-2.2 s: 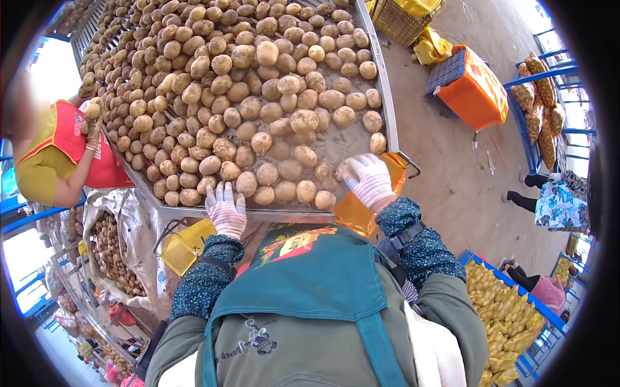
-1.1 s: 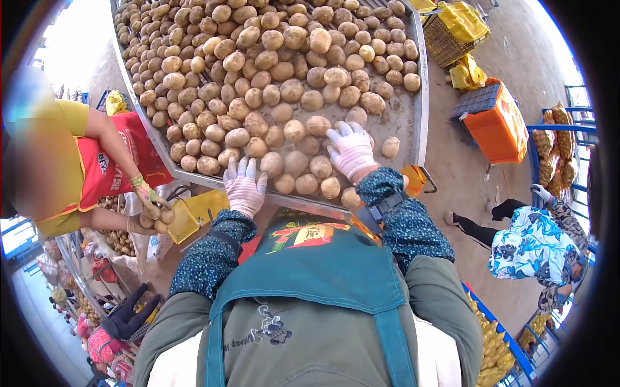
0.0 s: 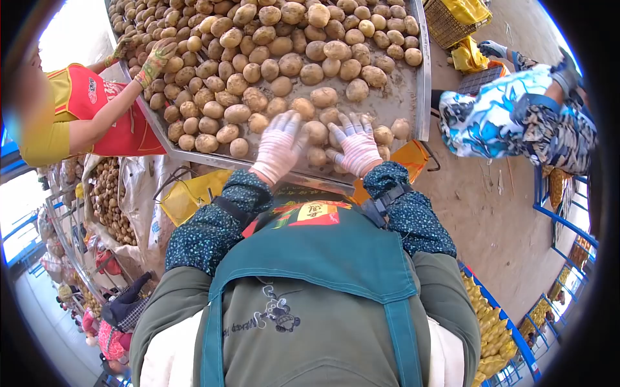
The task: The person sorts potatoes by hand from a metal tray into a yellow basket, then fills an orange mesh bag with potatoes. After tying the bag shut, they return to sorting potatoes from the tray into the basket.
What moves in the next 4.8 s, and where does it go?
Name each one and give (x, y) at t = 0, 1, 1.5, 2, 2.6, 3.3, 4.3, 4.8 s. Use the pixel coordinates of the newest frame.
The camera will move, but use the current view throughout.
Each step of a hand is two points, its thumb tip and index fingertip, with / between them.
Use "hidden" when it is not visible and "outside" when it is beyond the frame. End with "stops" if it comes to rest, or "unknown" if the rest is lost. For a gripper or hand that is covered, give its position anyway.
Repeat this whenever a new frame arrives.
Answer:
round brown potato: hidden hidden hidden hidden (254, 70) (251, 90) (210, 176) (178, 205)
round tan potato: hidden hidden hidden hidden (313, 56) (296, 65) (209, 154) hidden
left hand: (305, 142)/(297, 117) (246, 153)/(240, 136) (270, 141)/(259, 125) (281, 130)/(276, 109) (253, 78)/(250, 63) (234, 75)/(250, 74) (189, 155)/(210, 144) (163, 205)/(171, 202)
right hand: (331, 151)/(333, 124) (355, 150)/(357, 130) (324, 138)/(320, 118) (314, 62)/(314, 38) (322, 71)/(321, 58) (291, 60)/(293, 61) (341, 122)/(343, 100) (351, 123)/(350, 93)

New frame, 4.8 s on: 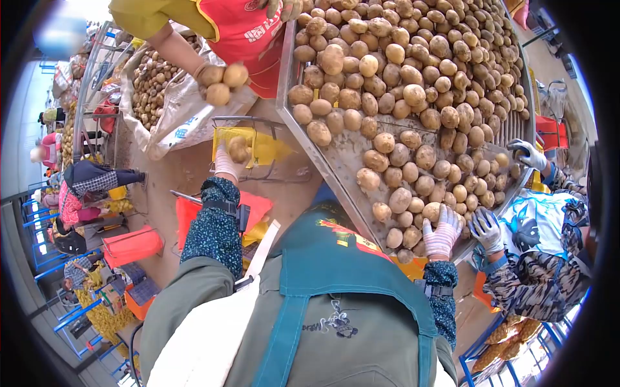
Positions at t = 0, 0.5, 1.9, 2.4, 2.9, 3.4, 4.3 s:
round brown potato: (302, 114) (302, 114) (341, 147) (235, 157) hidden hidden hidden
round tan potato: (376, 161) (376, 161) (394, 144) (242, 141) hidden hidden hidden
large oblong potato: (332, 59) (332, 59) (332, 59) (332, 59) (332, 59) (332, 59) (329, 111)
left hand: (226, 139)/(233, 142) (324, 115)/(320, 103) (354, 139)/(367, 146) (236, 134)/(247, 138) (312, 94)/(299, 74) (344, 89)/(333, 71) (327, 89)/(338, 87)
right hand: (427, 223)/(444, 205) (387, 163)/(394, 140) (408, 146)/(397, 133) (394, 165)/(395, 154) (397, 163)/(415, 144) (406, 187)/(419, 171) (405, 184)/(419, 166)

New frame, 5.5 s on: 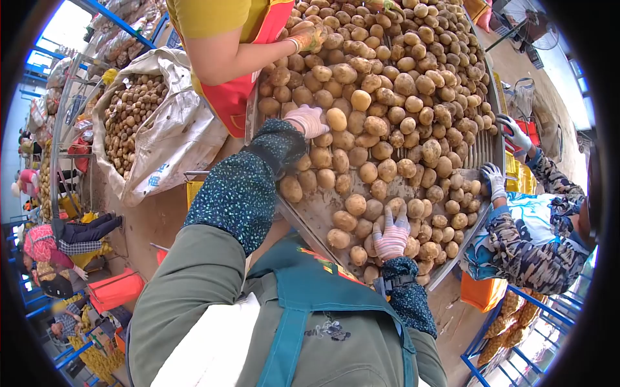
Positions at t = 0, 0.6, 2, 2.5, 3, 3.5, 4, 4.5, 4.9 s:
smooth tan potato: hidden hidden (321, 68) (322, 96) (318, 105) (314, 115) (309, 125) (208, 209) hidden
pale oval potato: hidden hidden hidden hidden hidden hidden (330, 114) (208, 193) hidden
left hand: (326, 129)/(316, 114) (268, 140)/(290, 141) (342, 95)/(331, 75) (322, 84)/(321, 85) (324, 87)/(311, 73) (338, 115)/(324, 105) (330, 111)/(325, 104) (198, 190)/(206, 191) (276, 152)/(275, 143)

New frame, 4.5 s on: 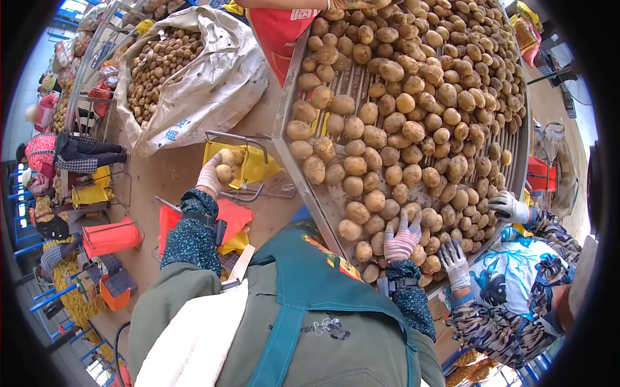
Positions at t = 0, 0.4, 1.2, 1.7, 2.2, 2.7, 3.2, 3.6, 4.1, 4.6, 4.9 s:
oval brown potato: (298, 131) (298, 131) (356, 120) (280, 141) (235, 157) hidden hidden hidden hidden hidden hidden
oval tan potato: (342, 104) (342, 104) (342, 104) (293, 118) (243, 135) hidden hidden hidden hidden hidden hidden
oblong brown potato: hidden hidden hidden hidden hidden hidden hidden (364, 160) (364, 176) (303, 183) (261, 195)
oblong tan potato: hidden hidden hidden hidden hidden hidden hidden (435, 154) (394, 151) (316, 162) (269, 173)
left hand: (218, 151)/(225, 154) (310, 130)/(310, 120) (339, 98)/(351, 105) (344, 113)/(346, 100) (236, 133)/(244, 132) (261, 130)/(257, 124) (383, 147)/(384, 128) (352, 143)/(364, 144) (359, 156)/(373, 156) (296, 152)/(318, 158) (247, 166)/(269, 166)
right hand: (390, 226)/(404, 210) (390, 227)/(404, 211) (391, 227)/(405, 211) (391, 227)/(406, 211) (390, 226)/(405, 210) (390, 227)/(405, 210) (390, 228)/(407, 214) (410, 166)/(423, 146) (384, 155)/(388, 141) (395, 156)/(406, 141) (424, 145)/(439, 131)

